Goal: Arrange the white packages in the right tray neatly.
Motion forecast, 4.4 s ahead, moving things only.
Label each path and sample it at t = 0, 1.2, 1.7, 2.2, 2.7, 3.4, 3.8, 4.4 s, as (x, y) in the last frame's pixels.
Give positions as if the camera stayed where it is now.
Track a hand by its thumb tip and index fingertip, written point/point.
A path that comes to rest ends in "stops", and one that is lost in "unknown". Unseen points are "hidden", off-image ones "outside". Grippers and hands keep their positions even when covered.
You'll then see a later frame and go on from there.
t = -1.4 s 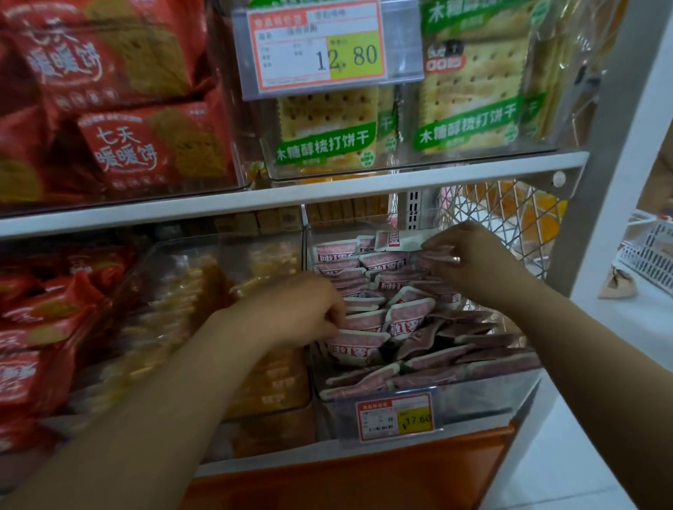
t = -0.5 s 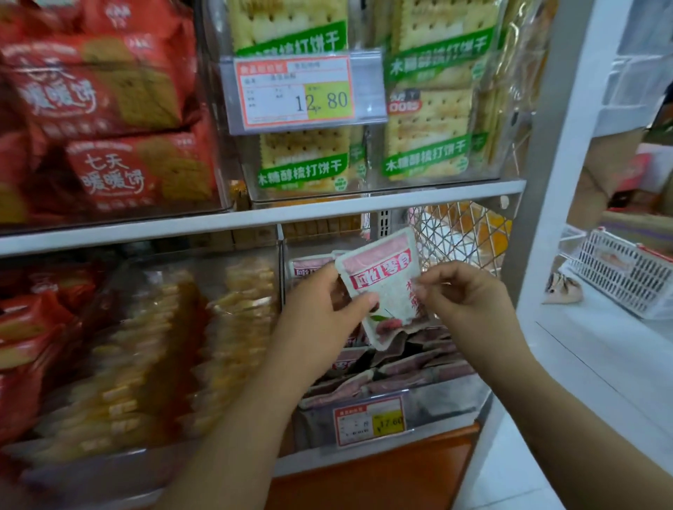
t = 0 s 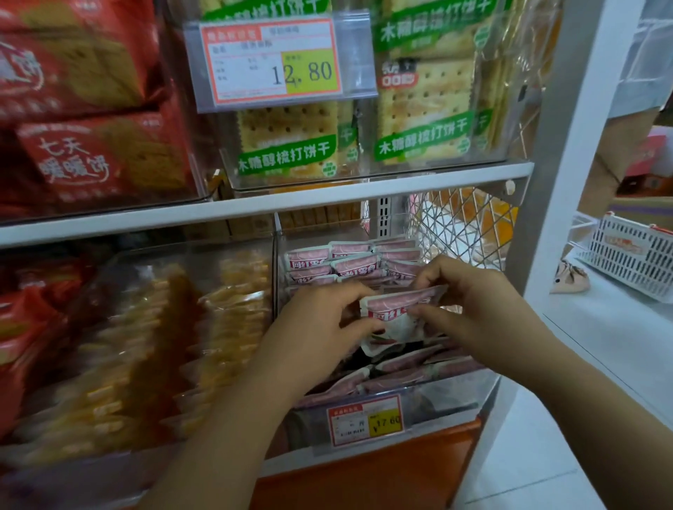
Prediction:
white and pink snack packet: (397, 315) (407, 335) (337, 371) (319, 399) (333, 392) stops
left hand: (390, 319)/(390, 298) (345, 367)/(344, 355) (324, 331)/(328, 336) (335, 347)/(343, 324) (349, 376)/(349, 339) (288, 302)/(290, 267) (287, 300)/(293, 283) (284, 298)/(287, 283)
right hand: (407, 307)/(418, 301) (432, 314)/(417, 313) (353, 355)/(346, 361) (323, 379)/(359, 399) (363, 317)/(362, 309) (311, 300)/(307, 297) (318, 290)/(334, 302) (303, 280)/(306, 278)

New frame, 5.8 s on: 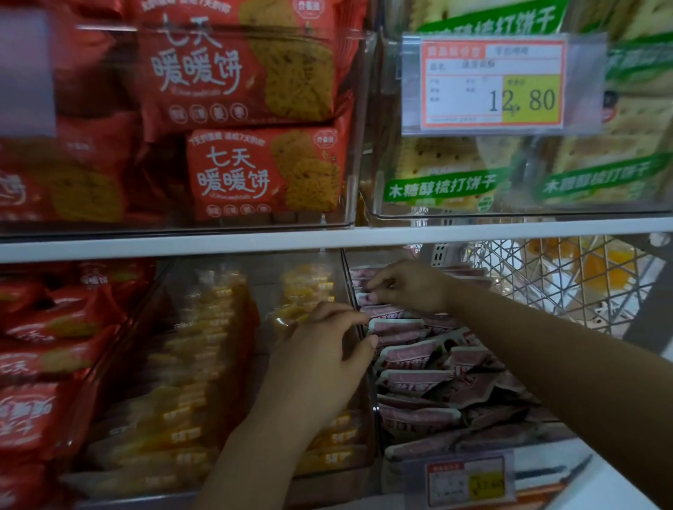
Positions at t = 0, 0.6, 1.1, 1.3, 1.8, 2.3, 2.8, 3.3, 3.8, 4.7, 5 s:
white and pink snack packet: (423, 446) (423, 446) (423, 446) (423, 446) (423, 446) (423, 446) (423, 446) (423, 446) (423, 446) (420, 434) (419, 431)
white and pink snack packet: hidden hidden hidden hidden hidden hidden hidden (484, 425) (512, 428) (481, 404) (471, 395)
white and pink snack packet: hidden (575, 434) (583, 441) (594, 446) (596, 446) (588, 442) (593, 449) (581, 432) (567, 445) (527, 405) (527, 402)
white and pink snack packet: hidden hidden (511, 337) (503, 336) (506, 328) (501, 339) (502, 325) stops
left hand: (376, 331)/(375, 311) (466, 402)/(456, 376) (496, 325)/(495, 306) (496, 337)/(475, 324) (485, 311)/(485, 319) (494, 327)/(494, 325) (571, 420)/(564, 397) (545, 376)/(556, 367) (533, 431)/(504, 393) (482, 412)/(472, 353) (465, 399)/(467, 330)
right hand: (370, 293)/(367, 292) (572, 407)/(542, 399) (591, 400)/(557, 391) (598, 402)/(567, 392) (594, 405)/(564, 396) (583, 398)/(553, 392) (607, 420)/(586, 414) (589, 403)/(554, 370) (555, 394)/(524, 381) (532, 383)/(493, 356) (527, 381)/(497, 343)

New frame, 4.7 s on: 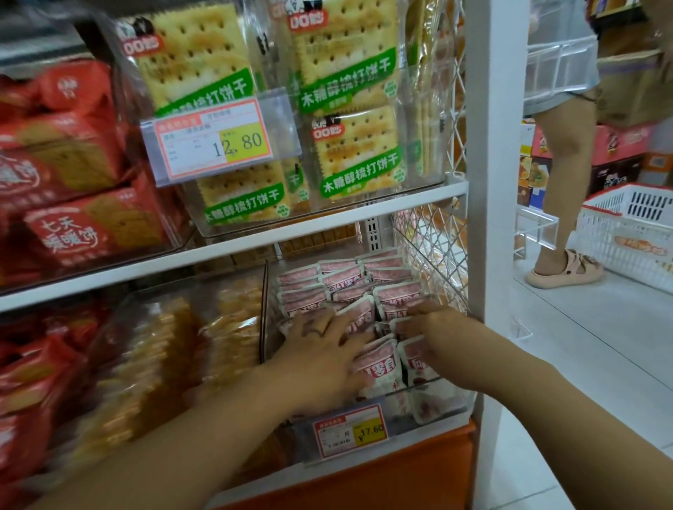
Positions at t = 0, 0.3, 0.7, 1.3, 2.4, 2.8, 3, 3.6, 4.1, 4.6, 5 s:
white and pink snack packet: (356, 314) (356, 314) (356, 314) (356, 314) (356, 314) (356, 314) (356, 314) (359, 301) (358, 315) (351, 312) (351, 312)
left hand: (372, 374)/(372, 326) (365, 366)/(368, 308) (364, 376)/(373, 303) (337, 372)/(341, 328) (330, 410)/(343, 362) (335, 379)/(341, 341) (329, 357)/(334, 345) (355, 316)/(357, 307) (340, 320)/(348, 327) (340, 293)/(350, 286) (345, 287)/(331, 300)
right hand: (421, 341)/(393, 325) (415, 341)/(390, 313) (418, 338)/(379, 304) (373, 364)/(357, 339) (376, 377)/(364, 360) (369, 353)/(360, 357) (372, 349)/(367, 356) (367, 336)/(371, 348) (365, 325)/(362, 330) (360, 326)/(356, 327) (360, 326)/(355, 329)

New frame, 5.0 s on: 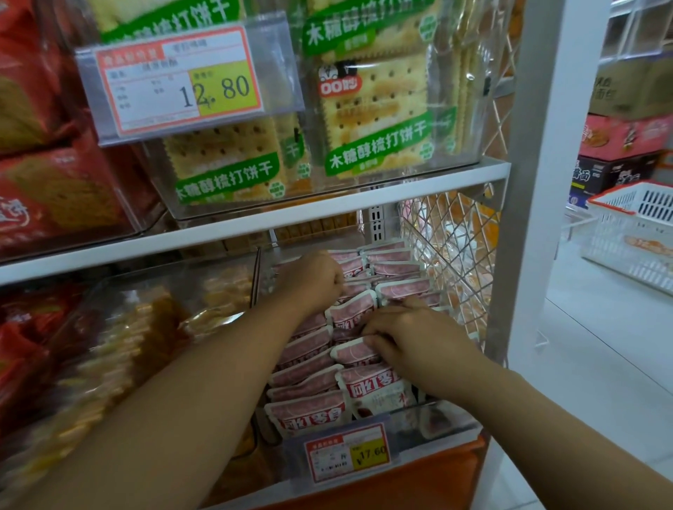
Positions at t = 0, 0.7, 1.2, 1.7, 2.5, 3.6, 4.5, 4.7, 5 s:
left hand: (345, 282)/(330, 296) (345, 255)/(347, 255) (345, 275)/(344, 282) (358, 286)/(351, 295) (348, 297)/(341, 302) (398, 306)/(397, 315) (401, 266)/(404, 269) (404, 258)/(412, 259) (411, 272)/(419, 275)
right hand: (362, 329)/(355, 331) (362, 328)/(355, 334) (361, 329)/(355, 332) (363, 330)/(355, 334) (364, 335)/(356, 337) (415, 351)/(402, 340) (401, 357)/(382, 337) stops

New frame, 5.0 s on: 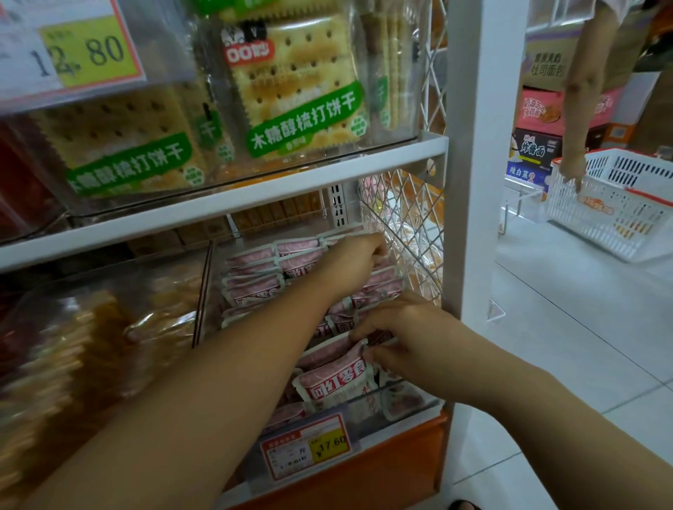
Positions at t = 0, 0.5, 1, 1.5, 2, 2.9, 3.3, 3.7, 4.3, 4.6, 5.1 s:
white and pink snack packet: (284, 416) (284, 416) (284, 416) (284, 416) (284, 416) (284, 416) (284, 416) (284, 416) (276, 398) (284, 385) (287, 391)
white and pink snack packet: (335, 382) (335, 382) (335, 382) (335, 382) (335, 382) (335, 382) (349, 370) (341, 362) (327, 375) (323, 376) (328, 369)
white and pink snack packet: hidden (388, 358) (390, 357) (394, 358) (387, 358) (382, 341) (381, 355) (384, 348) hidden hidden hidden
white and pink snack packet: hidden hidden hidden hidden (325, 321) (338, 327) hidden hidden hidden hidden hidden
left hand: (371, 256)/(380, 258) (361, 298)/(372, 290) (356, 287)/(360, 288) (365, 279)/(372, 281) (307, 295)/(313, 298) (301, 318)/(307, 326) (361, 383)/(361, 325) (319, 362)/(347, 316) (281, 389)/(280, 354) (258, 366)/(252, 364) (265, 366)/(261, 351)
right hand: (356, 341)/(336, 326) (375, 369)/(364, 335) (387, 341)/(361, 307) (389, 342)/(372, 311) (381, 339)/(364, 307) (380, 327)/(360, 291) (375, 343)/(350, 303) (389, 325)/(370, 291) (334, 368)/(310, 333) (317, 351)/(301, 336) (318, 366)/(319, 323)

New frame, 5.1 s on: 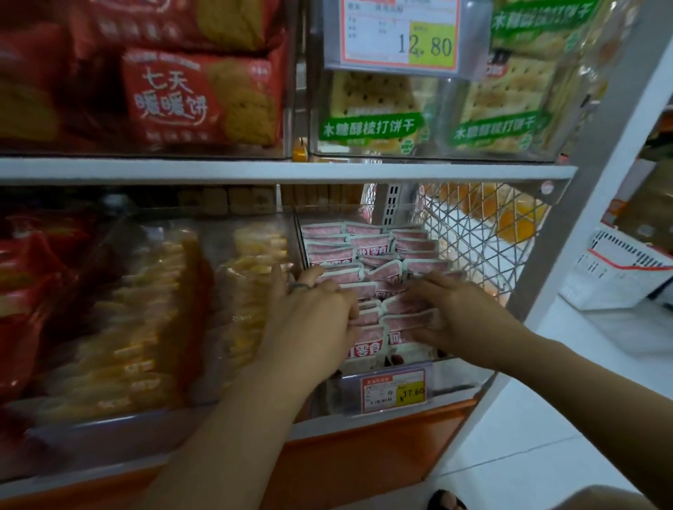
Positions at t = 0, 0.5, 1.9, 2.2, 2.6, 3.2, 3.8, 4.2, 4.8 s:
white and pink snack packet: (362, 348) (376, 349) hidden hidden hidden hidden hidden (354, 350) (354, 350)
left hand: (366, 318)/(357, 307) (384, 305)/(399, 285) (362, 342)/(395, 317) (367, 326)/(404, 299) (376, 314)/(409, 283) (383, 318)/(407, 269) (387, 319)/(408, 274) (340, 279)/(336, 250) (327, 275)/(309, 242)
right hand: (400, 330)/(398, 296) (403, 285)/(391, 291) (389, 289)/(387, 299) (391, 277)/(394, 293) (400, 283)/(389, 290) (385, 271)/(382, 268) (363, 249)/(361, 254) (335, 261)/(342, 265) (325, 260)/(322, 265)

